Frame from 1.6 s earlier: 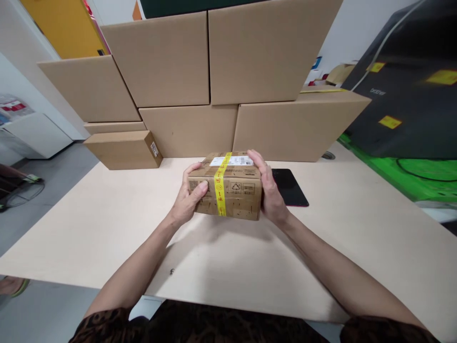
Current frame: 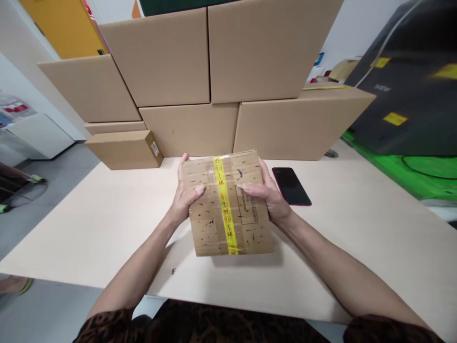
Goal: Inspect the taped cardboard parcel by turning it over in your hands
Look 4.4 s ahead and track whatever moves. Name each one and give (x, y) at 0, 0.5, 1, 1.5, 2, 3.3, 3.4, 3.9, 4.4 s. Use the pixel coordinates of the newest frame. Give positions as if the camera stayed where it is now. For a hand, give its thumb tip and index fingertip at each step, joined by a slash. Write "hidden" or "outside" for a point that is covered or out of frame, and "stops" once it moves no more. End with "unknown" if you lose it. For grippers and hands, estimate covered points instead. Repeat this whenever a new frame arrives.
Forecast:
cardboard parcel with yellow tape: (227, 203) (218, 182) (230, 170) (217, 156) (220, 155) (213, 156) stops
left hand: (202, 185)/(192, 158) (202, 180)/(192, 159) (213, 192)/(214, 171) (199, 179)/(199, 164) (204, 188)/(191, 162) (181, 168)/(190, 164) stops
right hand: (242, 185)/(246, 154) (232, 192)/(239, 158) (241, 188)/(262, 145) (229, 196)/(244, 157) (239, 179)/(240, 160) (256, 173)/(246, 177) (252, 176)/(245, 182) (246, 179)/(258, 162) (246, 180)/(256, 161)

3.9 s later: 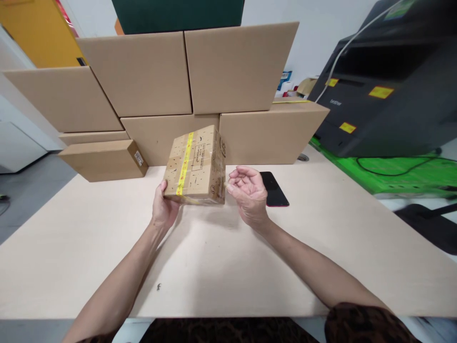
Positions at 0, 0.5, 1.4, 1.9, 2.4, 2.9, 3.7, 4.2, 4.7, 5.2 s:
cardboard parcel with yellow tape: (197, 167) (197, 168) (203, 172) (202, 185) (205, 185) (199, 186) stops
black smartphone with red case: (273, 189) (273, 189) (273, 189) (273, 189) (273, 189) (273, 189) (273, 189) (273, 189) (268, 187) (263, 189)
black marker pen: (251, 203) (251, 203) (251, 203) (251, 203) (246, 191) (256, 190) (243, 182) (243, 210) (238, 215) (238, 215)
left hand: (166, 178)/(175, 173) (167, 178)/(176, 174) (179, 189)/(183, 170) (189, 190)/(179, 174) (194, 193)/(181, 176) stops
right hand: (228, 186)/(238, 170) (227, 187)/(236, 169) (228, 175)/(223, 173) (226, 173)/(220, 188) (245, 197)/(244, 195) (253, 191)/(253, 178) (243, 171)/(252, 184) (255, 211)/(242, 210) (261, 193)/(280, 178) (262, 186)/(271, 189)

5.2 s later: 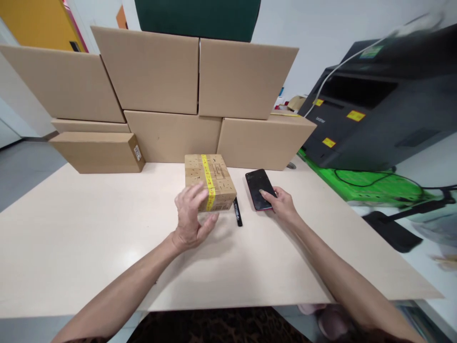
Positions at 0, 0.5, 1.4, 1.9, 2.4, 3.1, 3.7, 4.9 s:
cardboard parcel with yellow tape: (210, 180) (210, 180) (210, 180) (210, 180) (210, 180) (210, 180) (210, 183) (211, 169)
black smartphone with red case: (261, 190) (235, 198) (233, 198) (232, 198) (258, 188) (258, 190) (260, 186) (260, 186)
left hand: (214, 214)/(208, 192) (238, 225)/(235, 207) (235, 219)/(232, 205) (233, 219)/(230, 207) (227, 215)/(231, 205) (182, 178)/(179, 173) (186, 177)/(198, 180) (181, 178)/(180, 171)
right hand: (258, 188)/(265, 191) (239, 206)/(244, 191) (236, 207)/(243, 191) (242, 209)/(240, 195) (259, 196)/(266, 203) (270, 206)/(272, 201) (230, 184)/(225, 182) (257, 169)/(253, 164)

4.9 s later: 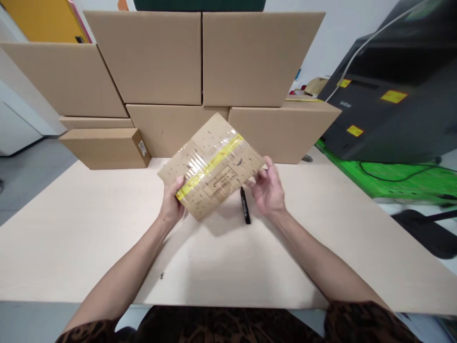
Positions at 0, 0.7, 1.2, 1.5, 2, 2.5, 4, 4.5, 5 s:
cardboard parcel with yellow tape: (212, 167) (215, 179) (211, 187) (208, 181) (210, 184) (215, 184) (218, 183) (213, 189) (203, 193)
left hand: (184, 175)/(183, 167) (181, 171)/(191, 171) (181, 174)/(176, 157) (174, 170)/(181, 167) (172, 170)/(176, 158) (181, 186)/(176, 164) (186, 183)/(185, 163) (180, 171)/(180, 164) (253, 249)/(262, 203)
right hand: (267, 163)/(262, 158) (252, 165)/(239, 166) (239, 192)/(243, 158) (232, 207)/(250, 155) (227, 220)/(259, 155) (270, 169)/(246, 169) (237, 207)/(257, 152) unknown

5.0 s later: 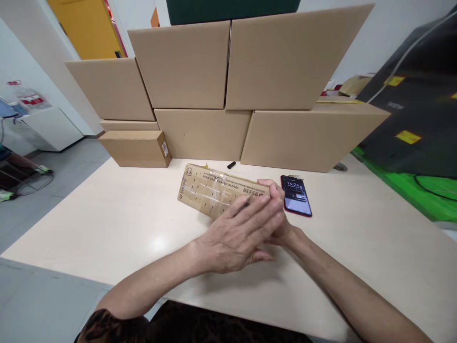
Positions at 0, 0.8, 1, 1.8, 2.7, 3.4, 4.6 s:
cardboard parcel with yellow tape: (225, 194) (222, 206) (233, 198) (247, 187) (234, 202) (243, 204) (237, 191)
left hand: (274, 260)/(287, 211) (184, 163)/(200, 164) (184, 170)/(198, 156) (220, 219)/(210, 164) (203, 171)/(204, 165) (218, 195)/(228, 182) (220, 190)/(205, 166)
right hand: (243, 228)/(259, 183) (236, 236)/(263, 202) (239, 226)/(274, 177) (278, 171)/(263, 174) (246, 247)/(248, 205) (268, 202)/(266, 176) (255, 189)/(268, 170)

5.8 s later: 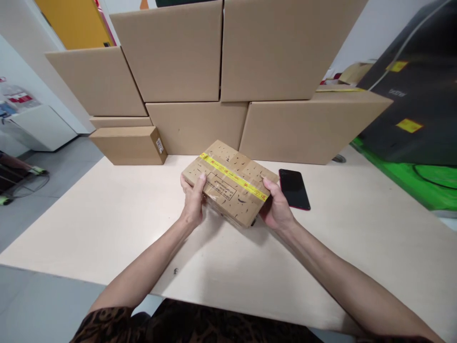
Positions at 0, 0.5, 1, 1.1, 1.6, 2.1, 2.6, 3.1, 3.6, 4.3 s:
cardboard parcel with yellow tape: (230, 182) (198, 163) (205, 169) (205, 169) (205, 173) (223, 164) (234, 164) (235, 153) (239, 162) (229, 176)
black marker pen: (254, 222) (260, 219) (268, 185) (271, 180) (269, 175) stops
left hand: (206, 173)/(192, 171) (175, 161)/(172, 163) (182, 164)/(184, 167) (182, 165)/(185, 167) (182, 163)/(186, 161) (206, 196)/(192, 161) (234, 222)/(205, 171) (215, 193)/(192, 163) (204, 183)/(188, 158) (189, 173)/(184, 152)
right hand: (261, 178)/(256, 175) (258, 217)/(253, 218) (267, 202)/(261, 207) (263, 196)/(260, 202) (239, 168)/(232, 166) (253, 164)/(244, 166) (258, 169)/(251, 167) (257, 163)/(248, 161) (263, 161)/(259, 157) (255, 175)/(248, 152)

